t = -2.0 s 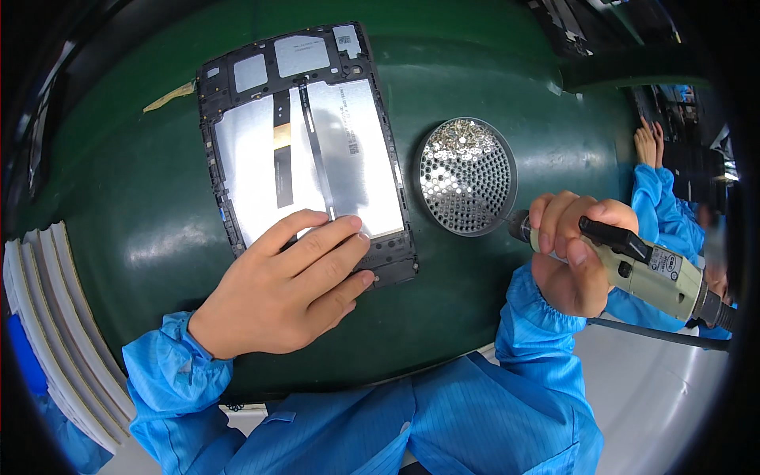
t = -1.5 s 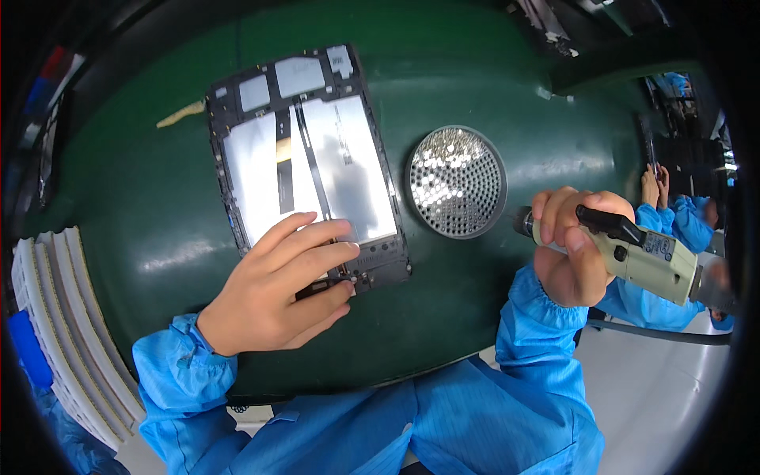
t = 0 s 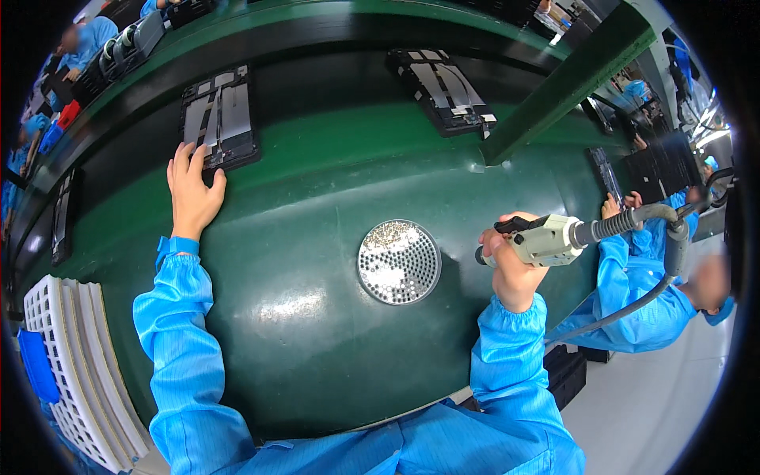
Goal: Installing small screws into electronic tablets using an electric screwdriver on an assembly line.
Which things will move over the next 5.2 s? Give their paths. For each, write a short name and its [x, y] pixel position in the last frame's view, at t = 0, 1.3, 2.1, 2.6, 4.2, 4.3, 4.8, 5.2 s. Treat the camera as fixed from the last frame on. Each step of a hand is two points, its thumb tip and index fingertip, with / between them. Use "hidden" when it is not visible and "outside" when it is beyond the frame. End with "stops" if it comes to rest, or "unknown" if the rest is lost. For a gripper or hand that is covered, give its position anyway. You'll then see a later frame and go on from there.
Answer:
black and silver tablet assembly: [220, 116] [201, 118] stops
black and silver tablet assembly: [442, 87] [442, 87] [423, 83] [303, 247] [272, 271] stops
beige electric screwdriver: [540, 242] [506, 238] [507, 249] [500, 249] [531, 256] [530, 257] [529, 256] [546, 231]
left hand: [214, 171]/[202, 146] [392, 159]/[392, 129] [379, 121]/[400, 94] [240, 321]/[245, 285] [328, 349]/[332, 334] [328, 351]/[332, 338] [333, 359]/[336, 351] [322, 365]/[330, 351]
right hand: [495, 241]/[508, 219] [469, 252]/[486, 221] [471, 257]/[484, 227] [466, 262]/[475, 233] [490, 256]/[492, 223] [491, 256]/[492, 223] [493, 258]/[494, 223] [519, 221]/[516, 194]

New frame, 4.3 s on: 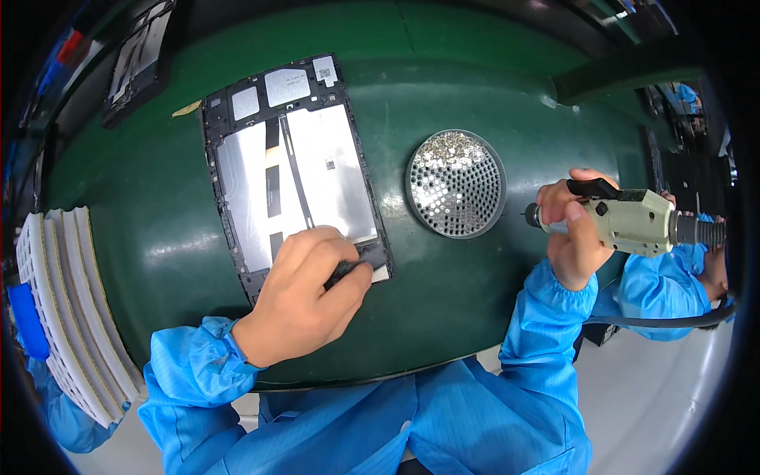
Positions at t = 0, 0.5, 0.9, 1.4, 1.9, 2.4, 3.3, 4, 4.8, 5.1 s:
black and silver tablet assembly: [293, 175] [292, 175] [288, 171] [296, 162] [302, 168] [300, 166] [298, 170] [299, 169] [306, 165] [308, 165]
beige electric screwdriver: [613, 221] [615, 220] [633, 199] [584, 186] [529, 167] [528, 166] [477, 330] [470, 337] [552, 181] [547, 181]
left hand: [354, 283]/[364, 269] [358, 294]/[365, 286] [344, 301]/[358, 284] [352, 292]/[376, 271] [364, 290]/[380, 272] [364, 286]/[383, 268] [364, 288]/[378, 270] [366, 289]/[378, 270] [366, 289]/[384, 273] [365, 289]/[387, 272]
right hand: [573, 206]/[578, 166] [576, 208]/[583, 168] [609, 176]/[606, 143] [525, 174]/[561, 114] [476, 169]/[505, 111] [470, 164]/[499, 109] [424, 327]/[460, 287] [409, 327]/[435, 287] [499, 178]/[523, 124] [495, 179]/[517, 126]

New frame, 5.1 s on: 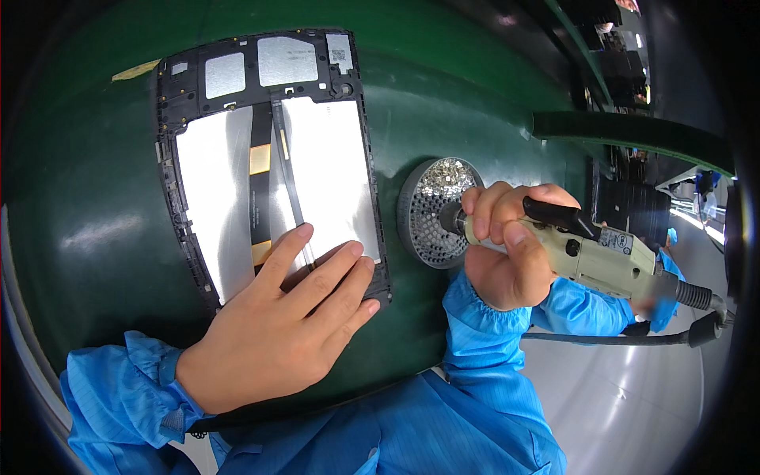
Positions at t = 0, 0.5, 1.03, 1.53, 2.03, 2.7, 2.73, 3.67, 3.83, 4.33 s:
black and silver tablet assembly: [270, 169] [269, 169] [261, 180] [249, 185] [248, 192] [288, 198] [292, 198] outside outside outside
beige electric screwdriver: [563, 248] [571, 261] [492, 415] [471, 419] [543, 405] [595, 306] [595, 302] [579, 271] [580, 268] [580, 265]
left hand: [338, 324]/[363, 306] [332, 328]/[337, 313] [331, 330]/[339, 314] [325, 330]/[332, 316] [333, 328]/[334, 314] [304, 329]/[320, 324] [302, 333]/[321, 327] [186, 37]/outside [176, 40]/[193, 5] [154, 45]/[175, 7]
right hand: [510, 233]/[544, 186] [532, 250]/[571, 197] [423, 411]/[478, 393] [390, 400]/[437, 387] [482, 398]/[544, 375] [562, 291]/[595, 255] [565, 290]/[598, 254] [537, 248]/[565, 227] [539, 245]/[567, 224] [540, 242]/[566, 222]

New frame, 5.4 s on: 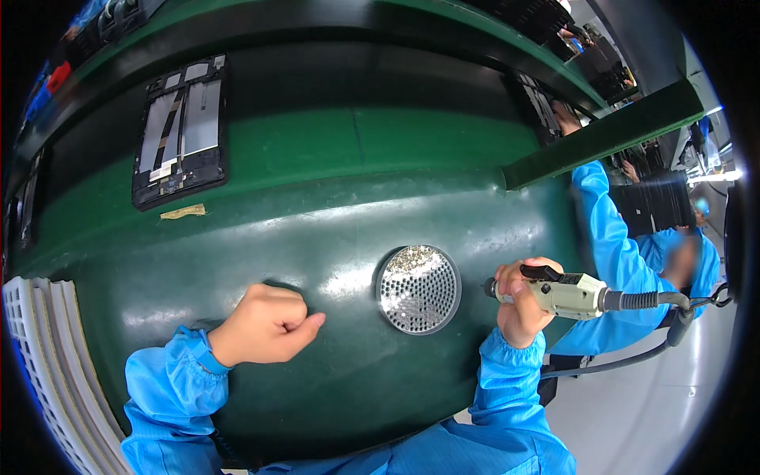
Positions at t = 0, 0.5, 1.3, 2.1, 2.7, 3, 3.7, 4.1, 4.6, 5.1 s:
beige electric screwdriver: [556, 292] [556, 292] [556, 289] [557, 286] [563, 283] [527, 270] [483, 255] [478, 254] [570, 295] [558, 288]
left hand: [315, 321]/[276, 330] [316, 323]/[291, 333] unknown
right hand: [514, 283]/[534, 261] [513, 284]/[533, 259] [514, 282]/[530, 255] [512, 280]/[532, 256] [520, 276]/[541, 248] [470, 269]/[495, 232] [430, 261]/[445, 221] [424, 259]/[440, 220] [543, 291]/[562, 252] [522, 277]/[543, 247]

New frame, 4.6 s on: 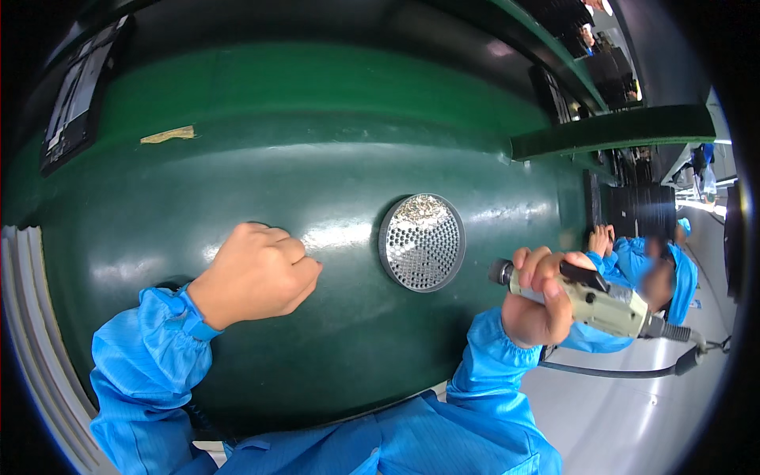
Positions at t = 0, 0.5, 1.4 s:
beige electric screwdriver: [579, 298] [562, 281] [562, 276]
right hand: [554, 289]/[578, 252] [528, 262]/[552, 233] [528, 258]/[553, 231]

